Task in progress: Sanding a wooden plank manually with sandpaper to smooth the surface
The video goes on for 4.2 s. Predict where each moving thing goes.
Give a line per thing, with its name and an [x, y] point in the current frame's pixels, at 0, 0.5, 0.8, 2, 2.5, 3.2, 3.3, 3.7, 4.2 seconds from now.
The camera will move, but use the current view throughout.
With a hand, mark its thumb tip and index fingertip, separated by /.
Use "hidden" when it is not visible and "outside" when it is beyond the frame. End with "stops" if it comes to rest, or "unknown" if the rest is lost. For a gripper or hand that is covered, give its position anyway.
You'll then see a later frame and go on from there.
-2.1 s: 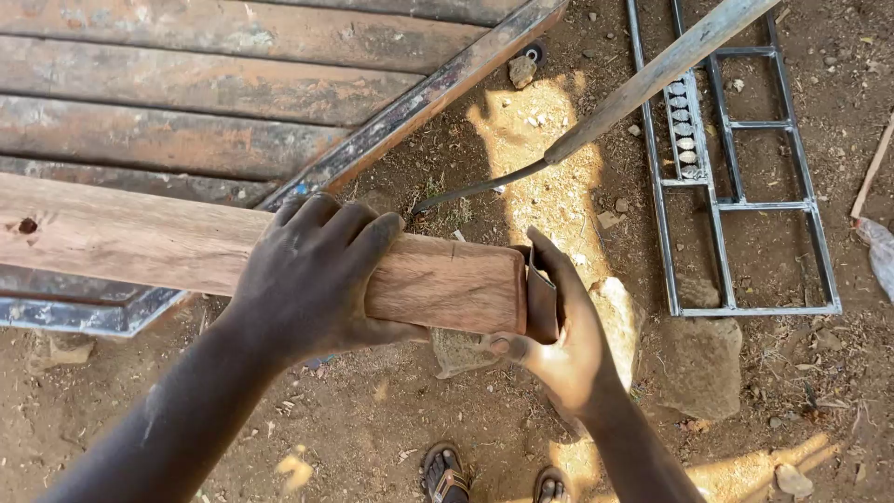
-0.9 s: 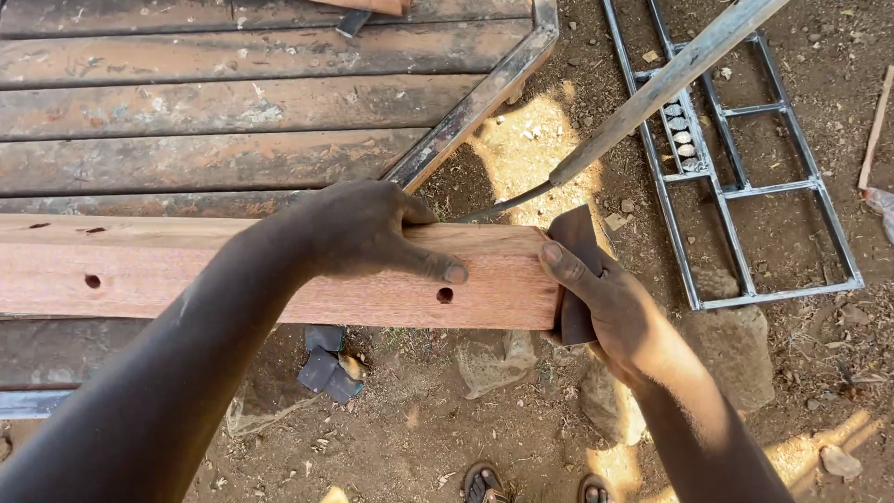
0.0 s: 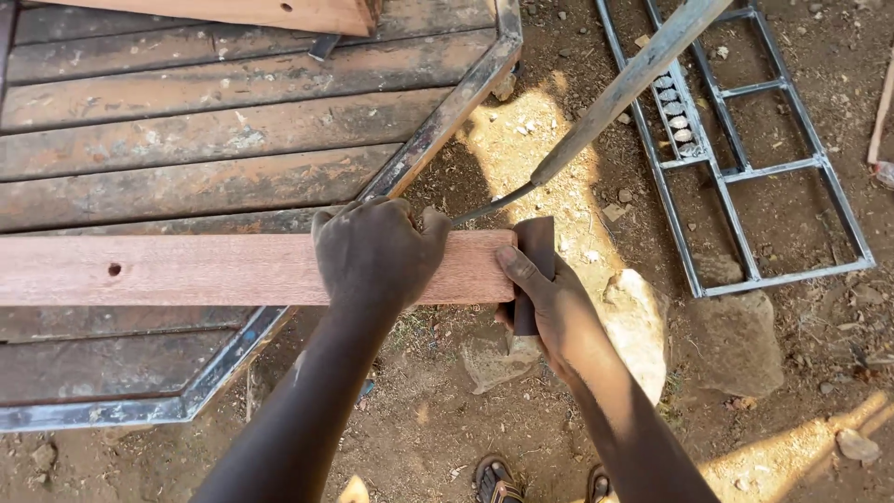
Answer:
curved wooden plank: [237, 270] [255, 271] [257, 272] [205, 273] [216, 265] [215, 266] [220, 262] [223, 269] [233, 267]
dark folded sandpaper: [532, 265] [549, 286] [546, 262] [519, 209] [538, 240] [523, 251] [514, 194] [520, 249] [515, 227]
left hand: [434, 217]/[409, 246] [427, 224]/[417, 252] [422, 223]/[415, 250] [431, 205]/[410, 244] [417, 216]/[411, 220] [422, 214]/[413, 222] [422, 214]/[416, 219] [430, 197]/[411, 211] [435, 203]/[417, 221]
right hand: [493, 246]/[506, 251] [548, 261]/[540, 241] [555, 251]/[537, 251] [510, 225]/[506, 224] [524, 253]/[514, 243] [514, 258]/[506, 276] [507, 213]/[513, 231] [516, 255]/[506, 237] [519, 232]/[508, 229]

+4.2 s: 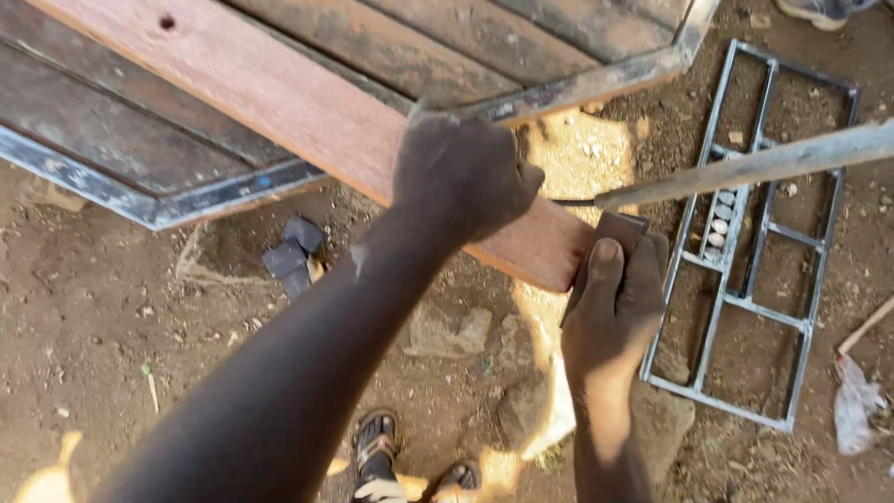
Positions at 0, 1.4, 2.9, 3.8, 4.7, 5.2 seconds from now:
curved wooden plank: [293, 101] [299, 107] [318, 103] [341, 123] [222, 107] [247, 44]
dark folded sandpaper: [612, 238] [608, 275] [639, 169] [555, 367] [550, 350] [599, 280]
left hand: [532, 165]/[497, 172] [537, 163]/[485, 183] [519, 170]/[497, 176] [518, 159]/[479, 190] [519, 211]/[466, 214] [572, 193]/[519, 177]
right hand: [618, 246]/[598, 234] [593, 287]/[580, 256] [643, 166]/[617, 164] [510, 370]/[578, 336] [492, 356]/[548, 288] [583, 243]/[573, 255]

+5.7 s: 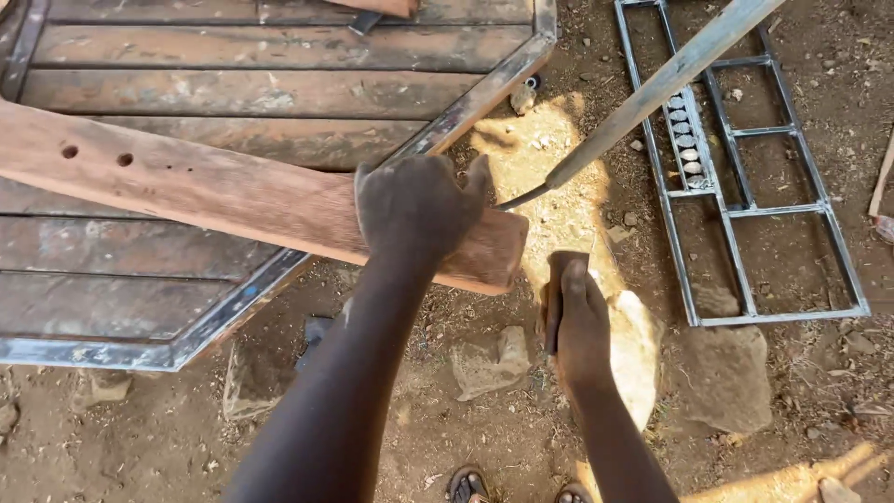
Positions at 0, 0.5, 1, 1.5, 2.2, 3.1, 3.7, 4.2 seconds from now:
curved wooden plank: [244, 196] [271, 188] [248, 190] [221, 185] [234, 189] [242, 192] [257, 191] [247, 197]
dark folded sandpaper: [559, 286] [563, 259] [539, 178] [508, 237] [530, 255] [526, 225] [532, 226] [522, 230]
left hand: [491, 169]/[447, 198] [472, 156]/[445, 182] [462, 157]/[447, 186] [459, 166]/[448, 187] [464, 166]/[451, 179] [470, 179]/[451, 187] [453, 180]/[443, 188] [470, 173]/[465, 192]
right hand: [575, 272]/[551, 265] [577, 250]/[557, 234] [537, 179]/[527, 174] [500, 246]/[504, 255] [524, 258]/[521, 260] [508, 230]/[519, 243] [525, 228]/[524, 239] [532, 210]/[521, 233]

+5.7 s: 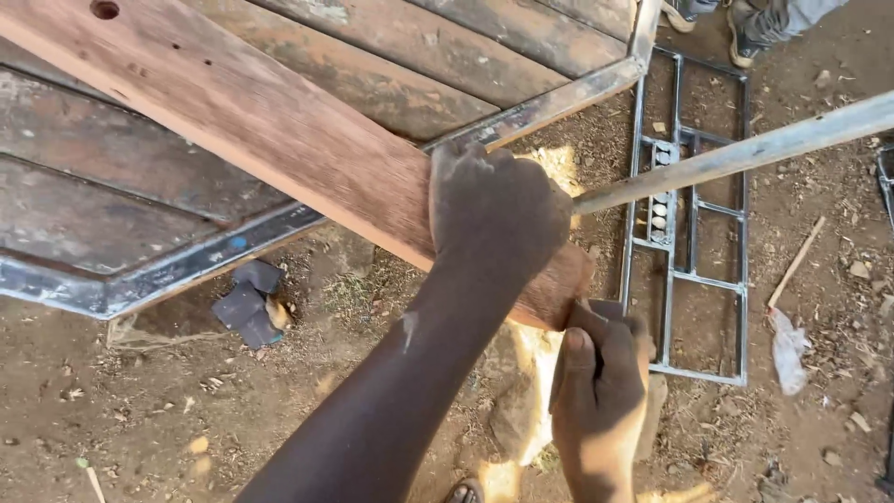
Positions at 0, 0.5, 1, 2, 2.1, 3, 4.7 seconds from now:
curved wooden plank: [279, 126] [293, 130] [308, 142] [292, 132] [281, 127] [268, 124] [422, 176]
dark folded sandpaper: [595, 321] [605, 294] [597, 276] [600, 286] [590, 296] [592, 291] outside
left hand: [552, 183]/[523, 214] [555, 181]/[525, 220] [537, 192]/[528, 215] [539, 182]/[527, 200] [540, 184]/[528, 205] [542, 183]/[531, 200] [552, 174]/[513, 212]
right hand: [582, 334]/[571, 308] [597, 309]/[588, 322] [587, 272]/[579, 274] [598, 295]/[598, 309] [586, 309]/[568, 305] [591, 301]/[587, 297] outside

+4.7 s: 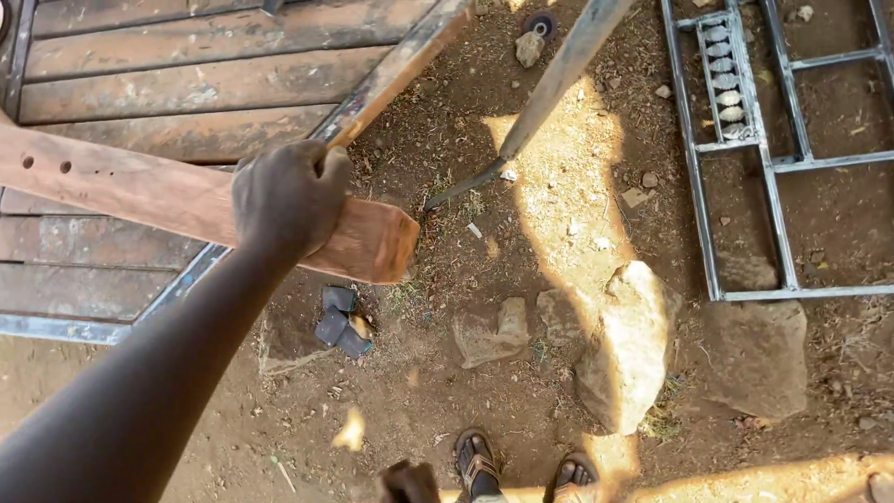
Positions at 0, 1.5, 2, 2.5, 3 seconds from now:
curved wooden plank: [182, 200] [168, 232] [167, 219] stops
dark folded sandpaper: [405, 481] [408, 232] [422, 204] [422, 212] [408, 209]
right hand: [386, 475]/outside [406, 233]/[386, 240] [422, 210]/[414, 212] [410, 219]/[410, 210] [409, 199]/[395, 195]

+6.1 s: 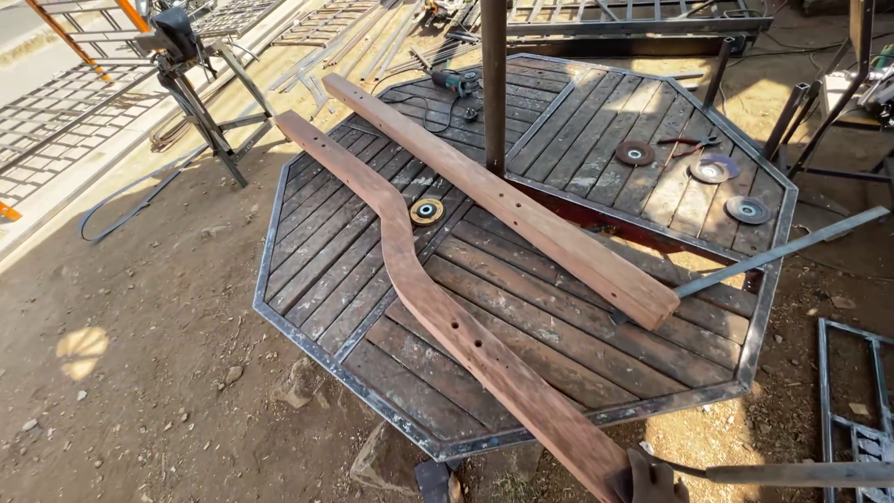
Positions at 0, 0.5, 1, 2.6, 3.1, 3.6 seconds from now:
curved wooden plank: [426, 300] [426, 300] [414, 294] outside outside outside

